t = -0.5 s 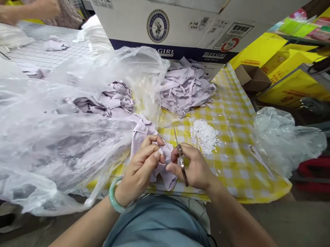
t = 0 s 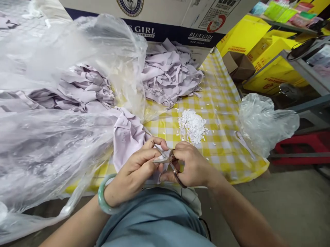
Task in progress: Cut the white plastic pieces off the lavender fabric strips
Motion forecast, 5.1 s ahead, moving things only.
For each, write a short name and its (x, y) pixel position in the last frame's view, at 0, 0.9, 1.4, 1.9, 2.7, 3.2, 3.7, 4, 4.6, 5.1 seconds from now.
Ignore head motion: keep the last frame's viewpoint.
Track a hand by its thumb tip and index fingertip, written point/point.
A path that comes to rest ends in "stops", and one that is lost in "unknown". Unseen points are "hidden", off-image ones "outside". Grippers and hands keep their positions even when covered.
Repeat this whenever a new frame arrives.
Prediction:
metal scissors: (170, 159) (194, 136) (128, 109) (174, 145) (161, 136) (158, 137) (130, 134) (179, 73) (158, 141) (92, 149)
lavender fabric piece: (131, 141) (129, 142) (110, 158) (97, 140) (101, 143) (96, 145) (98, 140) (97, 139) (67, 156) (80, 178)
left hand: (160, 157)/(160, 175) (163, 175)/(153, 198) unknown
right hand: (158, 178)/(176, 169) (174, 146)/(175, 143) (124, 119)/(133, 116) (164, 152)/(171, 151) (152, 142)/(158, 139) (150, 146)/(159, 142) (109, 156)/(126, 147) (146, 113)/(164, 110) (130, 165)/(145, 159) (91, 173)/(86, 164)

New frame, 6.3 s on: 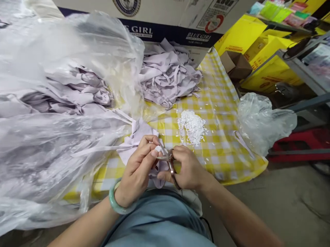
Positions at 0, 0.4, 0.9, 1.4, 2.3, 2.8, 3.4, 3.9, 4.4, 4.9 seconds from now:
metal scissors: (170, 158) (174, 162) (174, 161) (180, 161) (150, 153) (307, 85) (185, 86) (178, 107) (169, 134) (172, 132)
lavender fabric piece: (139, 141) (140, 141) (141, 142) (143, 142) (122, 162) (191, 138) (173, 63) (167, 70) stops
lavender fabric piece: (151, 174) (151, 174) (151, 174) (151, 174) (151, 174) (151, 174) (151, 174) (151, 174) (153, 160) (165, 168)
left hand: (157, 149)/(162, 161) (163, 152)/(167, 165) (165, 155)/(171, 166) (175, 153)/(180, 163) unknown
right hand: (155, 177)/(172, 168) (162, 176)/(180, 173) (164, 175)/(182, 172) (171, 170)/(189, 172) (149, 155)/(145, 147) (240, 97)/(227, 97) (176, 84)/(180, 83) (166, 116)/(168, 113) (158, 141)/(164, 134) (158, 132)/(161, 132)

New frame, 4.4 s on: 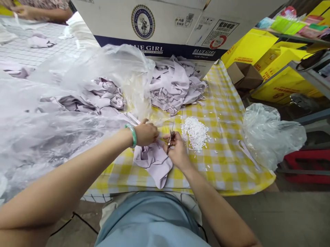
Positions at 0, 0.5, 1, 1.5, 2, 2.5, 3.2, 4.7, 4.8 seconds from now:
metal scissors: (171, 137) (171, 134) (172, 157) (179, 161) (178, 160) (179, 161) (202, 165) (212, 180) (195, 179)
lavender fabric piece: (154, 159) (159, 159) (161, 164) (164, 159) (163, 157) (163, 156) (160, 155) (178, 173) (171, 170)
left hand: (157, 140)/(154, 141) (164, 138)/(170, 148) (162, 143)/(166, 153) (169, 149)/(173, 158) (171, 150)/(174, 160) (174, 151)/(176, 161) (189, 165)/(194, 173) (164, 150)/(166, 154) (157, 142)/(158, 151)
right hand: (161, 143)/(166, 137) (159, 133)/(163, 134) (163, 166)/(174, 159) (170, 170)/(185, 172) (168, 169)/(184, 172) (170, 168)/(185, 173) (186, 167)/(189, 170) (186, 171)/(195, 173) (179, 172)/(185, 171)

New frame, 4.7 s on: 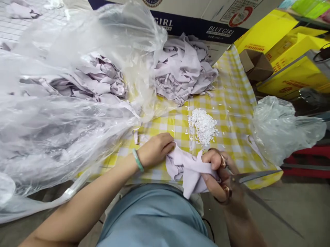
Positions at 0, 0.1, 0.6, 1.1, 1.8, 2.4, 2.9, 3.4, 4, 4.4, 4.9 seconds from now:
metal scissors: (233, 180) (210, 177) (178, 138) (181, 150) (184, 157) (183, 156) (191, 155) (208, 153) (206, 151) (177, 164) (240, 36)
lavender fabric piece: (187, 168) (180, 165) (167, 154) (166, 163) (175, 149) (176, 148) (178, 151) (180, 158) (179, 160) (166, 152) (189, 61)
left hand: (173, 143)/(174, 147) (166, 135)/(166, 144) (150, 143)/(157, 154) (165, 136)/(168, 149) (177, 146)/(180, 158) (178, 149)/(183, 159) (187, 147)/(190, 158) (211, 142)/(209, 153) (204, 144)/(205, 154) (158, 146)/(165, 138) (183, 55)/(186, 30)
right hand: (201, 169)/(211, 171) (191, 168)/(199, 168) (161, 143)/(171, 138) (162, 156)/(171, 150) (171, 164)/(189, 166) (173, 164)/(189, 166) (182, 158)/(197, 168) (201, 152)/(215, 166) (195, 154)/(208, 157) (185, 166)/(182, 160) (215, 49)/(226, 42)

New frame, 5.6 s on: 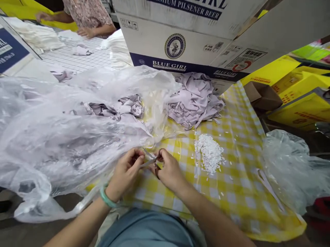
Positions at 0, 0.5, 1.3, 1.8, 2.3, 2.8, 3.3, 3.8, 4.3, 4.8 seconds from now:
metal scissors: (155, 161) (157, 163) (180, 154) (175, 186) (192, 188) (194, 185) (194, 185) (201, 188) (202, 188) hidden
lavender fabric piece: (137, 127) (140, 129) (154, 143) (157, 152) (171, 151) (173, 150) (175, 151) (175, 151) (170, 168) (176, 175)
left hand: (144, 154)/(144, 157) (148, 143)/(150, 141) (161, 183)/(161, 188) (181, 162)/(182, 174) (188, 171)/(190, 182) (189, 173)/(192, 186) (191, 177)/(196, 185) (195, 176)/(197, 187) (167, 151)/(168, 152) (163, 175)/(176, 178)
right hand: (152, 163)/(158, 155) (149, 163)/(154, 160) (169, 158)/(175, 153) (161, 186)/(164, 185) (180, 189)/(193, 191) (182, 191)/(196, 196) (184, 190)/(197, 198) (193, 188)/(204, 201) (190, 181)/(193, 178) unknown

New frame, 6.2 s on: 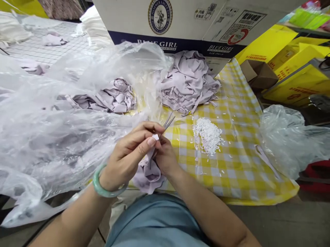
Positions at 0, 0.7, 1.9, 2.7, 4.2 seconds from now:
metal scissors: (163, 130) (188, 165) (195, 167) (202, 119) (190, 136)
lavender fabric piece: (148, 172) (149, 168) (157, 165) (172, 128) (189, 67)
left hand: (154, 139)/(160, 150) (179, 153)/(184, 162) (189, 155)/(192, 165) (166, 124)/(173, 115) (168, 154)/(173, 155)
right hand: (147, 139)/(149, 139) (174, 175)/(192, 176) (188, 169)/(198, 179) (185, 126)/(193, 127) (183, 138)/(175, 144)

